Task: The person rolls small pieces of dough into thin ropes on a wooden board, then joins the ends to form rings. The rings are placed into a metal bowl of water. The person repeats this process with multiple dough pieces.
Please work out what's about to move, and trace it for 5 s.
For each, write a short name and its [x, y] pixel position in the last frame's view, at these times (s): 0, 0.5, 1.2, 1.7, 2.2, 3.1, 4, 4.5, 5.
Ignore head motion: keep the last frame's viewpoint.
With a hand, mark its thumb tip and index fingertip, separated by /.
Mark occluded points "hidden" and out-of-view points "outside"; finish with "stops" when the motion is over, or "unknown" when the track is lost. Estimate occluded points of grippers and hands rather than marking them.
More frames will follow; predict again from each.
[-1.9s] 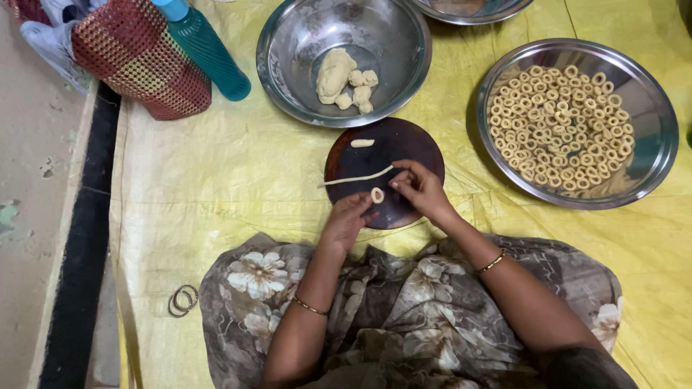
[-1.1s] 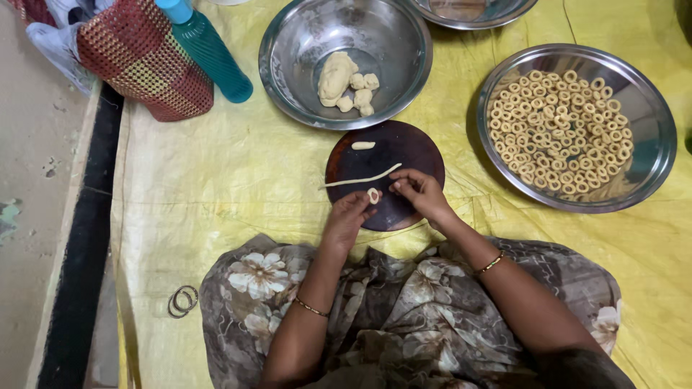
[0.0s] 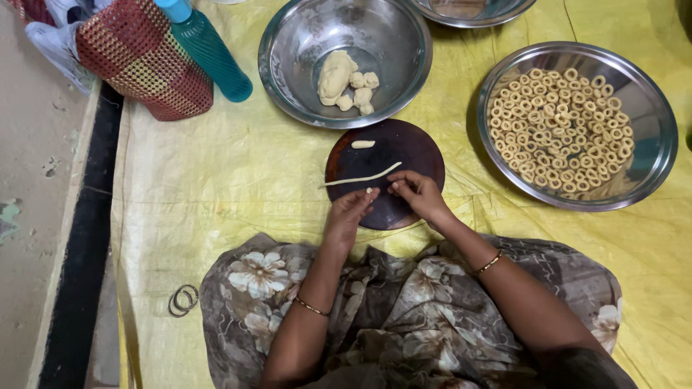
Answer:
left hand: [366, 193]/[373, 192] [362, 190]/[373, 193] [356, 189]/[370, 191] [366, 193]/[375, 192] [367, 193]/[376, 192] [376, 203]/[379, 197] [373, 194]/[383, 192] [398, 209]/[387, 194] [400, 215]/[381, 191]
right hand: [396, 185]/[390, 180] [395, 185]/[390, 181] [394, 184]/[389, 182] [394, 185]/[388, 183] [393, 186]/[388, 184] [391, 187]/[386, 186] [387, 197]/[385, 185] [389, 196]/[388, 192] [391, 196]/[389, 195]

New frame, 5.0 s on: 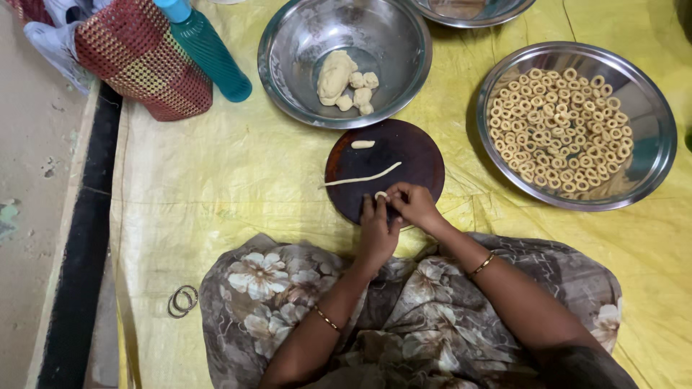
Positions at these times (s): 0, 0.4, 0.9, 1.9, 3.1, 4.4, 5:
small dough ring: [381, 197] [380, 202] [373, 200] [378, 203] [378, 206] [367, 205] [376, 207]
left hand: [400, 216]/[381, 193] [379, 204]/[371, 187] [371, 201]/[373, 202] [370, 198]/[374, 201] [370, 198]/[379, 201] [365, 193]/[369, 199] [373, 201]/[378, 208]
right hand: [391, 198]/[389, 196] [388, 201]/[387, 199] [390, 194]/[387, 188] [385, 206]/[378, 189] [392, 189]/[387, 180] [392, 193]/[388, 187] [384, 210]/[379, 201]

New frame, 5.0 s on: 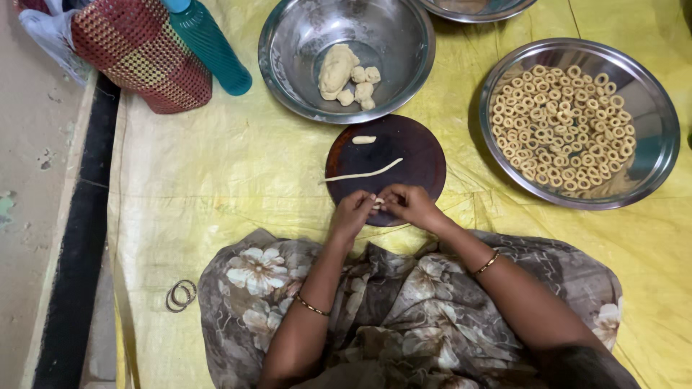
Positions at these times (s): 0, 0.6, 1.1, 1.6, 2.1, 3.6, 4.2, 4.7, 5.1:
small dough ring: [377, 203] [387, 194] [553, 137] hidden hidden hidden [450, 163] [401, 196] [395, 200]
left hand: [375, 196]/[379, 203] [374, 198]/[376, 195] [374, 205]/[374, 202] [375, 207]/[374, 203] [378, 206]/[377, 202] [380, 209]/[378, 206] [395, 175]/[417, 175] [375, 183]/[399, 184] [375, 186]/[396, 190]
right hand: [385, 206]/[380, 197] [396, 191]/[395, 186] [548, 138]/[557, 134] [543, 185]/[549, 180] [541, 187]/[546, 182] [543, 187]/[557, 184] [460, 164]/[456, 156] [457, 172]/[462, 160] [600, 210]/[607, 214]

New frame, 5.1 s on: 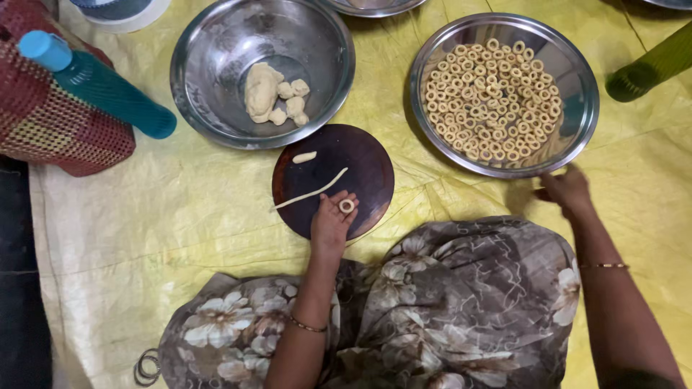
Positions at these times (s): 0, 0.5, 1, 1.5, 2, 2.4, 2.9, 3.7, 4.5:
small dough ring: [346, 205] [358, 205] [360, 204] [360, 202] [359, 200] [362, 199] [361, 201] [358, 219] [347, 219]
steel dish of dough rings: [504, 95] [511, 84] [512, 26] [500, 23] outside stops
large empty steel bowl: [374, 5] [374, 5] [374, 5] [374, 5] [374, 5] [374, 14] [410, 6] [616, 94] [507, 137]
left hand: [322, 196]/[345, 194] [337, 195]/[356, 195] [340, 194]/[358, 194] [347, 196]/[359, 193] [349, 196]/[357, 192] [356, 196]/[364, 191] [357, 196]/[364, 194] [350, 212]/[358, 206] [339, 211]/[347, 205]
right hand: [540, 170]/[548, 171] [526, 171]/[518, 171] [539, 96]/[558, 89] [493, 76]/[497, 75] unknown

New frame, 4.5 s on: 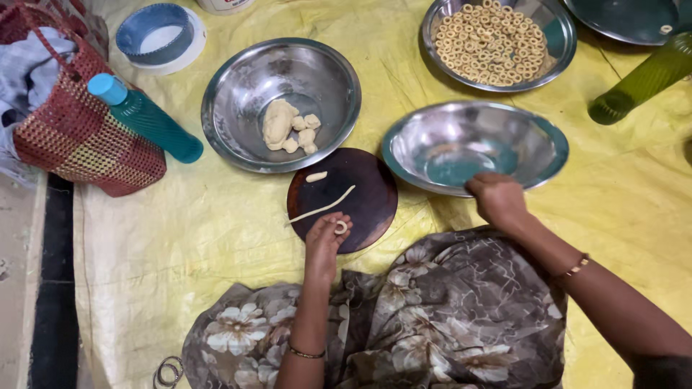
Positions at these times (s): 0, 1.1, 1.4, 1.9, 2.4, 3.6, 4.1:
small dough ring: [339, 227] [345, 226] [346, 223] [346, 225] [343, 219] [428, 152] [426, 153]
large empty steel bowl: [475, 149] [455, 132] stops
left hand: [333, 219]/[340, 215] [321, 219]/[337, 212] [316, 215]/[339, 209] [319, 213]/[343, 211] [312, 210]/[339, 207] [332, 213]/[339, 209] [336, 214]/[342, 210]
right hand: [480, 192]/[472, 190] [392, 199]/[388, 189] [358, 213]/[347, 198] [350, 227]/[344, 223] [355, 219]/[341, 211] [431, 150]/[434, 143] [430, 151]/[431, 147]

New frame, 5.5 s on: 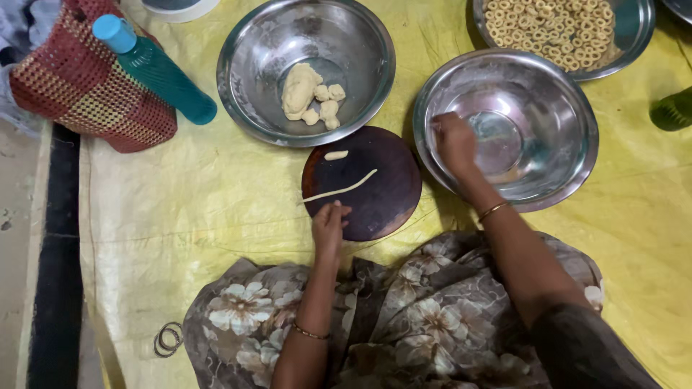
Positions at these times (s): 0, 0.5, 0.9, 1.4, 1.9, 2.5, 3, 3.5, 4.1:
long thin dough rope: [343, 190] [338, 194] [353, 188] [352, 195] [355, 183] [361, 187] [359, 193] [363, 197] [367, 205]
left hand: [339, 203]/[347, 208] [344, 208]/[337, 203] [357, 199]/[349, 185] [355, 196]/[351, 191] [350, 189]/[354, 190] [358, 190]/[362, 186] [356, 191]/[359, 195] [358, 196]/[363, 196] [363, 199]/[365, 200]
right hand: [436, 131]/[435, 128] [372, 183]/[365, 170] [377, 181]/[378, 177] [380, 186]/[380, 181] [380, 192]/[372, 186] [366, 193]/[368, 187] [364, 195]/[373, 188] [370, 191]/[360, 186] [370, 201]/[367, 200]

